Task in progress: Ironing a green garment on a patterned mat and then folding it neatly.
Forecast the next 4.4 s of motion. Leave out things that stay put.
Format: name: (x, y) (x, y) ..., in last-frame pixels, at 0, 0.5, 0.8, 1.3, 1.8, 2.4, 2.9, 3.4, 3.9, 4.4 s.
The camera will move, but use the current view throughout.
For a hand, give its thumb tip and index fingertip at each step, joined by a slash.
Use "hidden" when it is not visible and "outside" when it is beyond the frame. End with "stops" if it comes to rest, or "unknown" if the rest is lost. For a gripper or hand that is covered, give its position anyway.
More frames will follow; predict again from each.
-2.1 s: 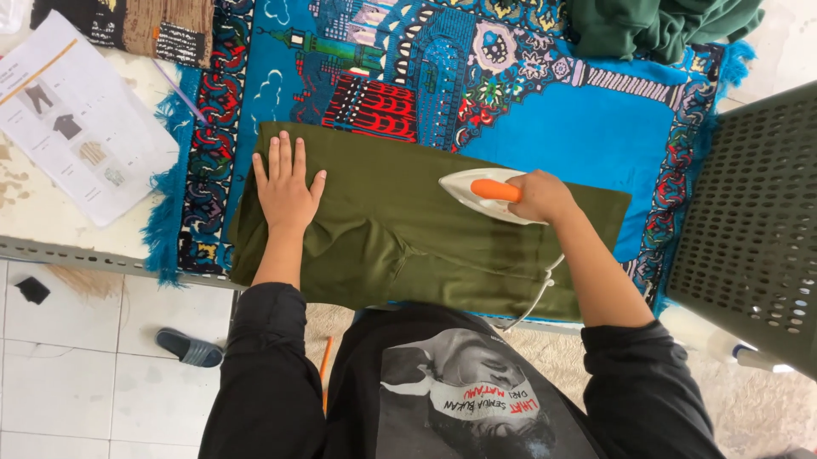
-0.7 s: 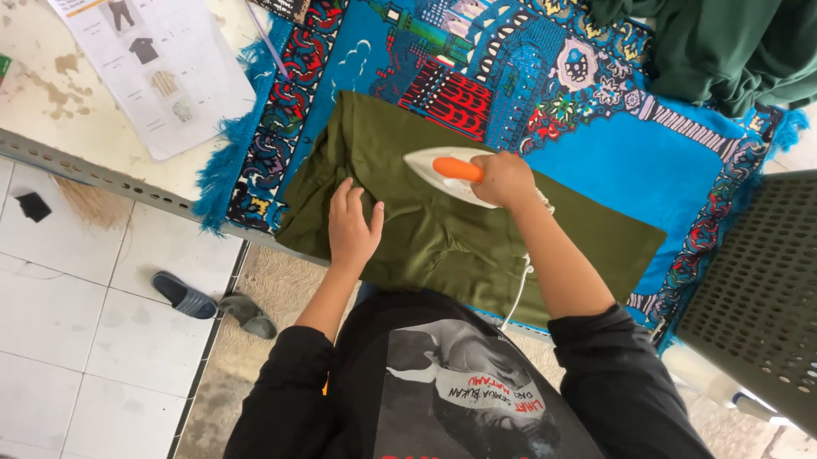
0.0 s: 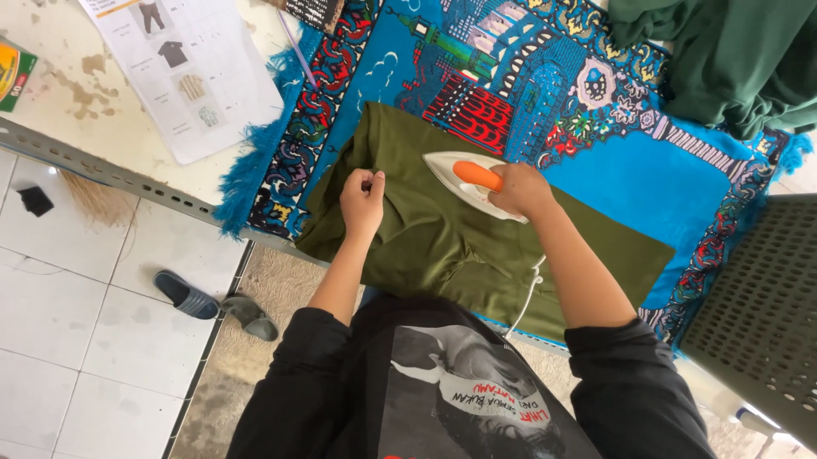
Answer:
white iron with orange handle: (477, 182) (450, 183) (434, 176) (420, 153) (477, 171) (659, 268) (715, 303) (707, 372) (683, 366) (681, 369)
olive green garment: (475, 236) (474, 236) (472, 237) (474, 233) (469, 231) (466, 228) (491, 240) (491, 240) (491, 240) (484, 239)
left hand: (381, 175)/(376, 184) (383, 178)/(369, 169) (388, 169)/(366, 166) (378, 168)/(364, 167) (373, 169)/(360, 166) (365, 165)/(351, 163) (396, 216)/(377, 207) (405, 291)/(387, 276) (379, 270)/(349, 253) (362, 259)/(351, 257)
right hand: (491, 197)/(488, 182) (462, 200)/(459, 184) (451, 193)/(448, 177) (433, 173)/(435, 161) (488, 191)/(492, 177) (668, 279)/(669, 273) (698, 315)/(707, 335) (674, 360)/(673, 362) (643, 347)/(660, 365) (616, 365)/(632, 375)

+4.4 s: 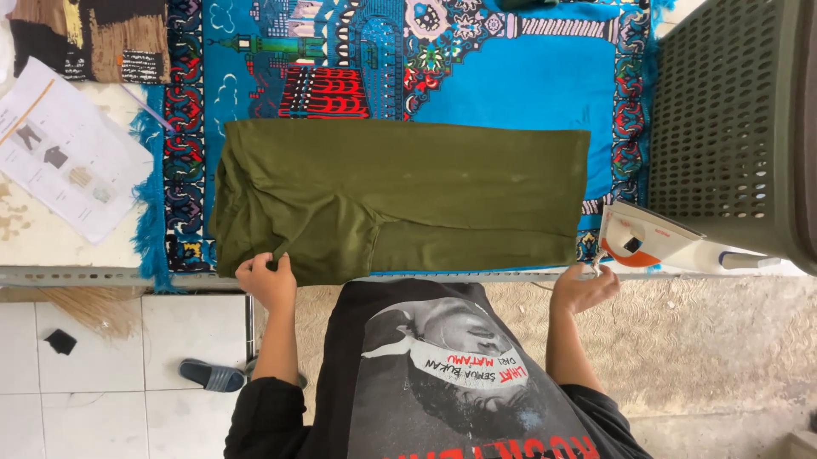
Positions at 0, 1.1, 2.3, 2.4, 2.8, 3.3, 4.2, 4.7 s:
left hand: (284, 258)/(274, 260) (248, 218)/(238, 219) (269, 194)/(258, 182) (268, 198)/(259, 186) (277, 209)/(273, 200) (280, 211)/(276, 204) (282, 245)/(276, 230) (260, 154)/(254, 143)
right hand: (584, 264)/(601, 267) (575, 188)/(567, 182) (318, 197)/(326, 200) (328, 195)/(327, 195) (337, 197)/(345, 199) (331, 203)/(323, 208) (385, 253)/(388, 257) (373, 156)/(373, 159)

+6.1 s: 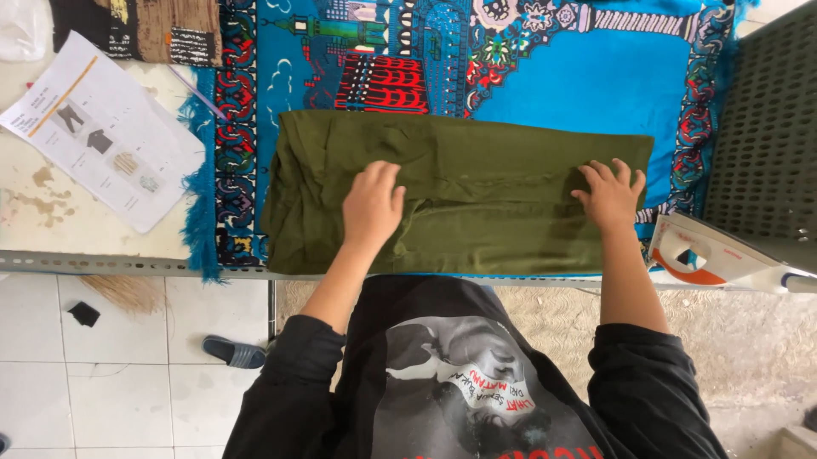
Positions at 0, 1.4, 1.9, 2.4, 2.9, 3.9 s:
left hand: (399, 189)/(395, 169) (328, 210)/(313, 204) (315, 205)/(318, 204) (319, 208)/(311, 199) (370, 207)/(361, 174) (288, 259)/(266, 261)
right hand: (575, 193)/(582, 166) (455, 203)/(460, 177) (434, 172)/(443, 145) (443, 188)/(452, 157) (384, 219)/(388, 179) (556, 255)/(582, 237)

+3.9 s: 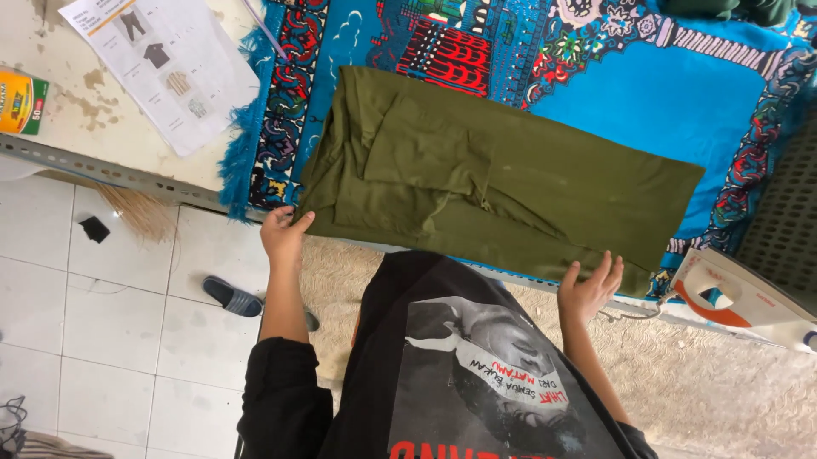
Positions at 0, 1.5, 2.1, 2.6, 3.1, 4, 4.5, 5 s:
olive green garment: (495, 182) (491, 183) (487, 178) (486, 174) (485, 176) (509, 195) (499, 187) (493, 186)
left hand: (313, 212)/(291, 209) (311, 213)/(297, 208) (432, 224)/(424, 193) (474, 227)/(481, 200) (535, 264)/(552, 256) (446, 259)/(443, 246) (624, 214)/(628, 202) (685, 180)/(696, 171)
right hand: (577, 263)/(608, 250) (581, 268)/(587, 260) (631, 266)/(669, 260) (651, 262)/(679, 264) (658, 252)/(662, 246) (664, 275)/(669, 269) (662, 274)/(662, 274) (657, 271)/(659, 270)

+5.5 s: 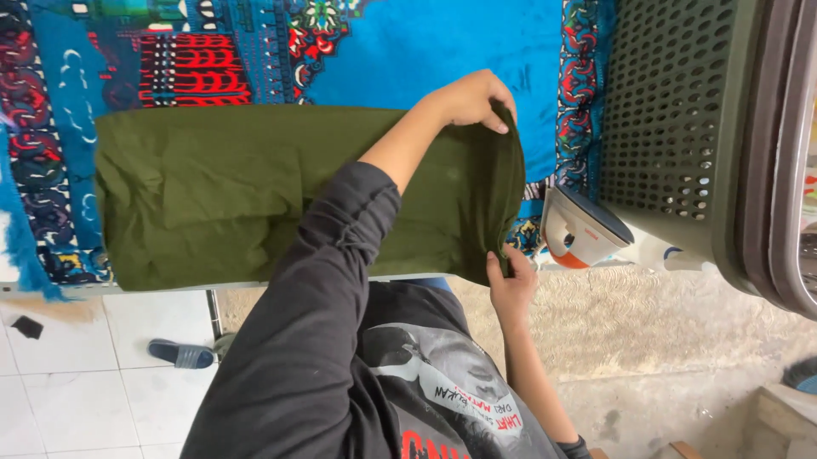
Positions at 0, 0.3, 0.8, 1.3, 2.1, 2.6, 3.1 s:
olive green garment: (300, 194) (273, 201) (264, 199) (268, 195) (261, 196) (248, 200) (255, 196)
left hand: (508, 132)/(514, 125) (371, 132)/(378, 119) (333, 163)/(327, 144) (315, 131)/(317, 129) (305, 167)/(314, 165) (322, 187)/(320, 159) (348, 214)/(338, 171)
right hand: (493, 255)/(500, 248) (397, 264)/(399, 255) (335, 257)/(324, 236) (315, 255)/(308, 232) (358, 220)/(366, 218) (356, 192)/(360, 181) (375, 201)/(391, 170)

